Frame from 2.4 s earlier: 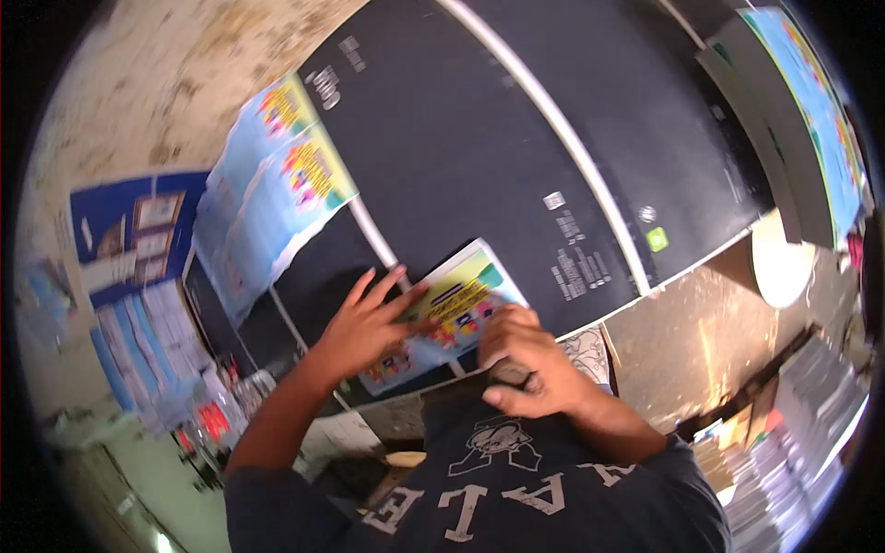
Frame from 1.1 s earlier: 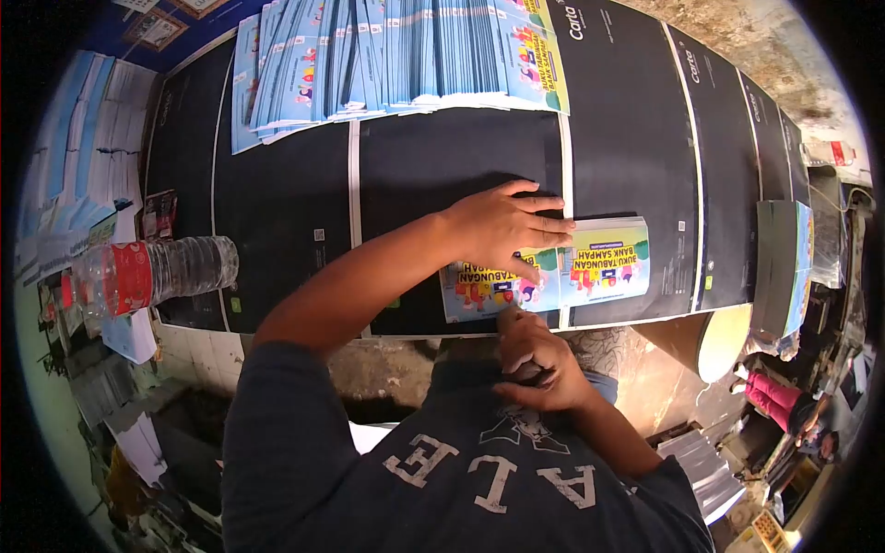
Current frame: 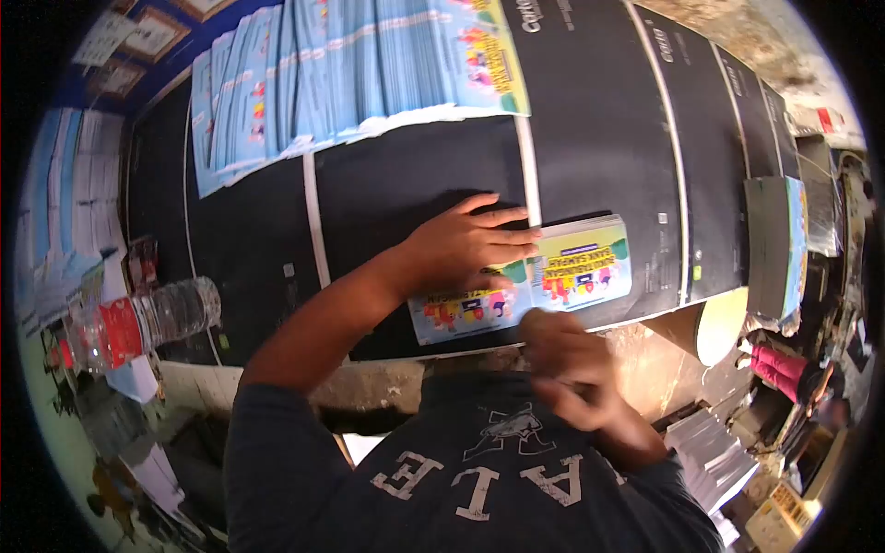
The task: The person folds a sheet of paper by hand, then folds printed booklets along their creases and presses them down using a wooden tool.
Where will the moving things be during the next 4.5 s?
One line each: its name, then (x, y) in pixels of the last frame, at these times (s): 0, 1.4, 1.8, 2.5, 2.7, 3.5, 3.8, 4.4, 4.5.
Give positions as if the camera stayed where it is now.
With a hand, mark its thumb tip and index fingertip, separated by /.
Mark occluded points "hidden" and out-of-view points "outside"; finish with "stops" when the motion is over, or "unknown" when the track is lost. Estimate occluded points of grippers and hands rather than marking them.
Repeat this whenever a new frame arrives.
stack of colorful folded booklets: (528, 282) (528, 276) (541, 276) (549, 264) (547, 259) (534, 268) (544, 264) (535, 276) (524, 277)
wooden pressing tool: (542, 332) (535, 354) (532, 358) (526, 350) (536, 354) (621, 313) (647, 298) (549, 341) (523, 338)
left hand: (509, 287)/(533, 251) (515, 274)/(531, 223) (521, 266)/(514, 256) (522, 258)/(527, 231) (520, 280)/(532, 250) (516, 310)/(524, 245) (522, 282)/(529, 250) (511, 275)/(533, 246) (513, 282)/(533, 251)
right hand: (525, 373)/(542, 374) (510, 363)/(530, 364) (508, 363)/(528, 364) (515, 358)/(523, 353) (528, 368)/(538, 362) (646, 331)/(657, 329) (640, 337)/(645, 328) (520, 358)/(544, 362) (497, 384)/(523, 380)

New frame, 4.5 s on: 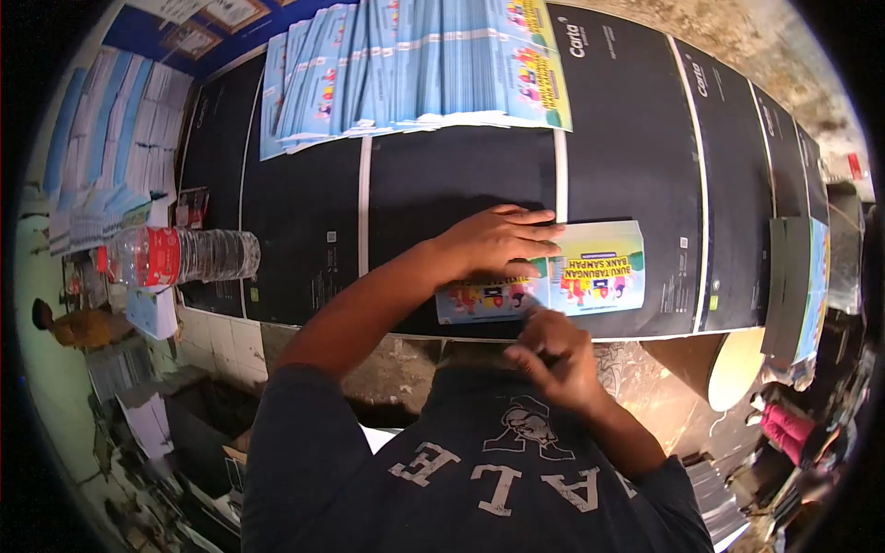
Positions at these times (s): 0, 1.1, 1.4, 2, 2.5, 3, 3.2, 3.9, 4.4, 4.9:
stack of colorful folded booklets: (545, 274) (553, 272) (550, 275) (552, 274) (542, 269) (542, 260) (544, 261) (550, 263) (557, 259) (559, 261)
wooden pressing tool: (534, 321) (545, 330) (536, 313) (541, 303) (546, 327) (556, 328) (560, 328) (576, 329) (535, 323) (599, 305)
left hand: (534, 276)/(556, 251) (470, 254)/(463, 223) (453, 287)/(427, 268) (443, 274)/(436, 272) (460, 281)/(498, 259) (463, 283)/(494, 258) (461, 286)/(494, 262) (536, 262)/(517, 231) (533, 253)/(530, 219) (554, 254)/(544, 217)
right hand: (503, 360)/(528, 361) (524, 334)/(534, 334) (522, 331)/(523, 332) (518, 323)/(526, 324) (545, 333)/(528, 334) (462, 362)/(459, 361) (433, 360)/(434, 352) (632, 333)/(595, 336) (591, 333)/(594, 343) (639, 302)/(628, 318)

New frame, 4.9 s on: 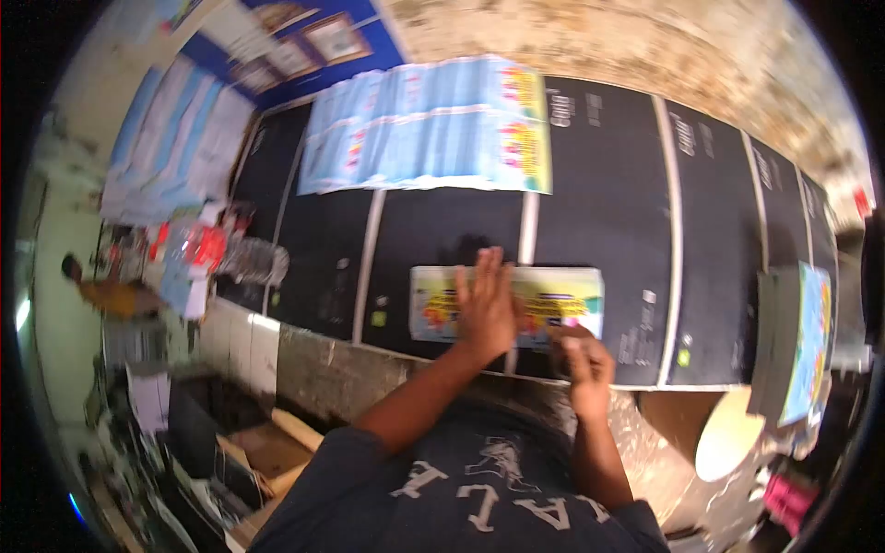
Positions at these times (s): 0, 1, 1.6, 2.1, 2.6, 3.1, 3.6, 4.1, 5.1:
stack of colorful folded booklets: (514, 303) (501, 304) (516, 320) (487, 338) (493, 355) (482, 353) (487, 346) stops
wooden pressing tool: (561, 351) (544, 293) (700, 282) stops
left hand: (511, 297)/(504, 265) (515, 297)/(493, 250) (502, 309)/(494, 309) (442, 340)/(461, 331) (452, 360)/(470, 354) (443, 355)/(461, 349) (444, 353)/(465, 344) (444, 350)/(466, 340) (447, 346)/(471, 339)
right hand: (569, 338)/(561, 352) (518, 295)/(507, 302) (757, 304)/(748, 283) (637, 479)/(626, 474) (519, 368)/(512, 356) (517, 370)/(525, 362) (516, 368)/(520, 357) (512, 371)/(523, 355) (511, 378)/(524, 357)

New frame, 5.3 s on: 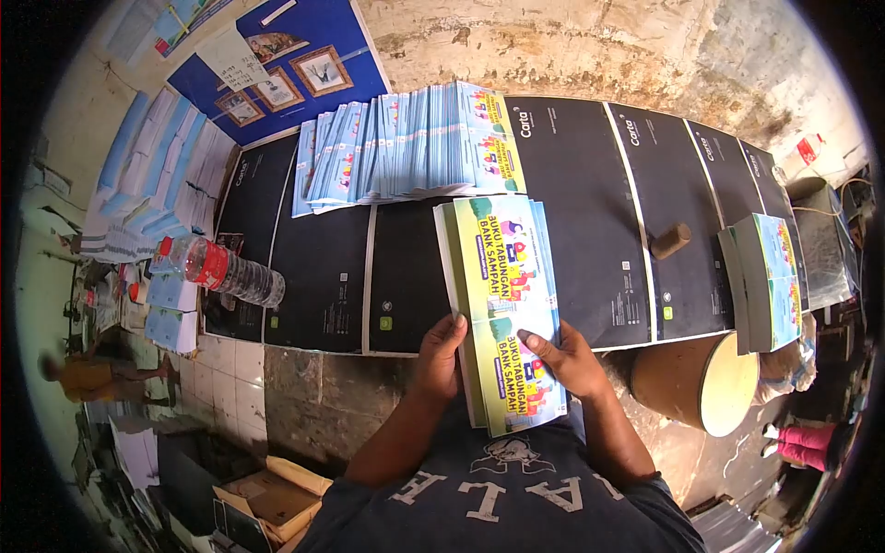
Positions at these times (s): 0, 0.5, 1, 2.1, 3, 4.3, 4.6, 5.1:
stack of colorful folded booklets: (503, 312) (510, 317) (500, 307) (501, 290) (497, 304) (489, 281) (510, 283) (496, 280)
left hand: (464, 317)/(480, 305) (484, 322)/(503, 323) (480, 316)/(493, 312) (447, 315)/(424, 272) (463, 325)/(448, 284) (453, 302)/(430, 255) (469, 299)/(444, 254) (462, 298)/(432, 251)
right hand: (526, 337)/(523, 326) (519, 339)/(526, 315) (535, 316)/(543, 297) (571, 305)/(564, 289) (541, 326)/(527, 317) (543, 303)/(551, 289) (565, 302)/(563, 288) (553, 303)/(560, 266)

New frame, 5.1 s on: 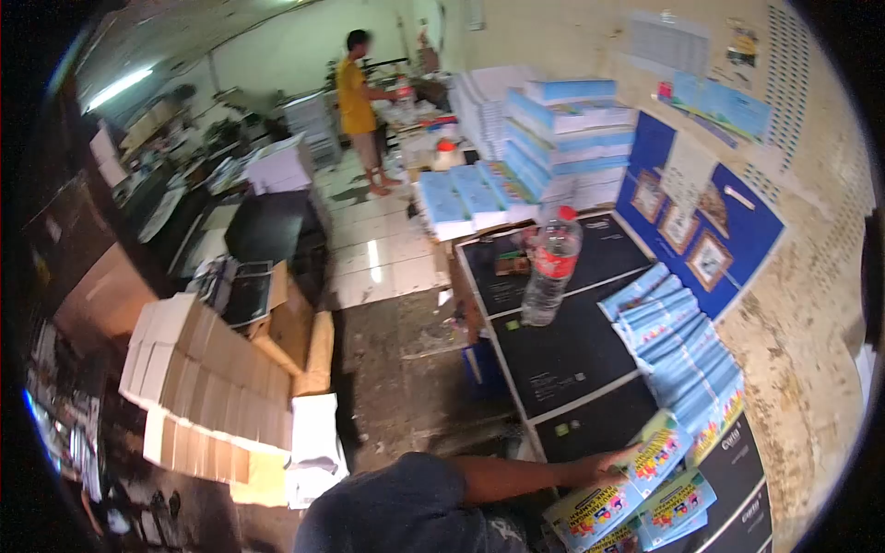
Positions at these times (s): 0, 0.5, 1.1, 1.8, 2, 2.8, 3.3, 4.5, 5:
stack of colorful folded booklets: (636, 495) (632, 503) (632, 511) (638, 503) (631, 480) (640, 517) (646, 512) (638, 509) (634, 514)
left hand: (627, 483)/(645, 444) (612, 505)/(642, 462) (621, 495)/(639, 480) (634, 495)/(649, 472) (624, 457)/(637, 430) (630, 488)/(639, 484) (636, 475)/(646, 458) (630, 484)/(644, 469) (633, 496)/(630, 503)
right hand: (626, 537)/(652, 527) (624, 539)/(644, 524) (626, 537)/(641, 525) (625, 537)/(640, 527) (620, 537)/(646, 528) (625, 530)/(630, 526) (622, 535)/(642, 523) (630, 531)/(634, 525) (632, 530)/(633, 525)

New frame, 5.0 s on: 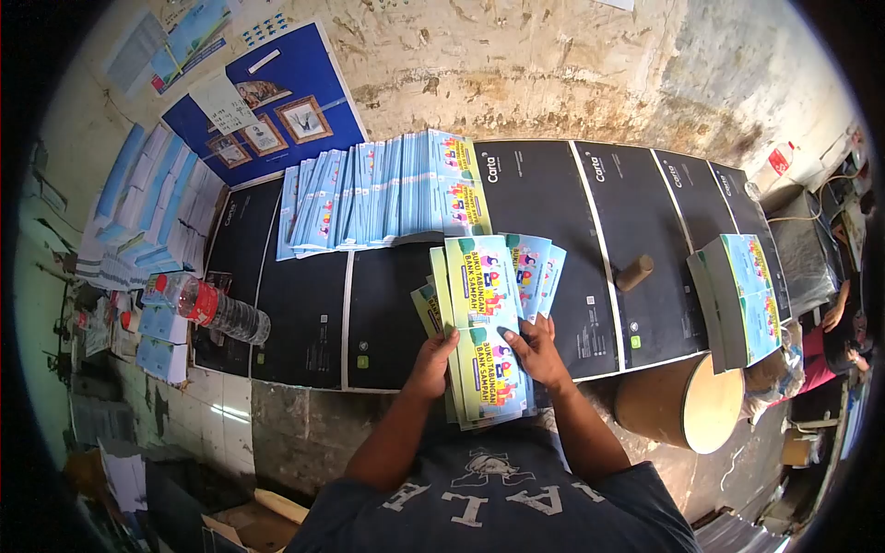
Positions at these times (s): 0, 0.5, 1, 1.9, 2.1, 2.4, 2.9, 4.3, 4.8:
left hand: (456, 328)/(472, 326) (446, 333)/(460, 329) (459, 324)/(477, 321) (460, 326)/(478, 326) (457, 326)/(478, 328) (462, 330)/(489, 326) (459, 330)/(477, 328) (447, 318)/(452, 308) (471, 331)/(474, 326)

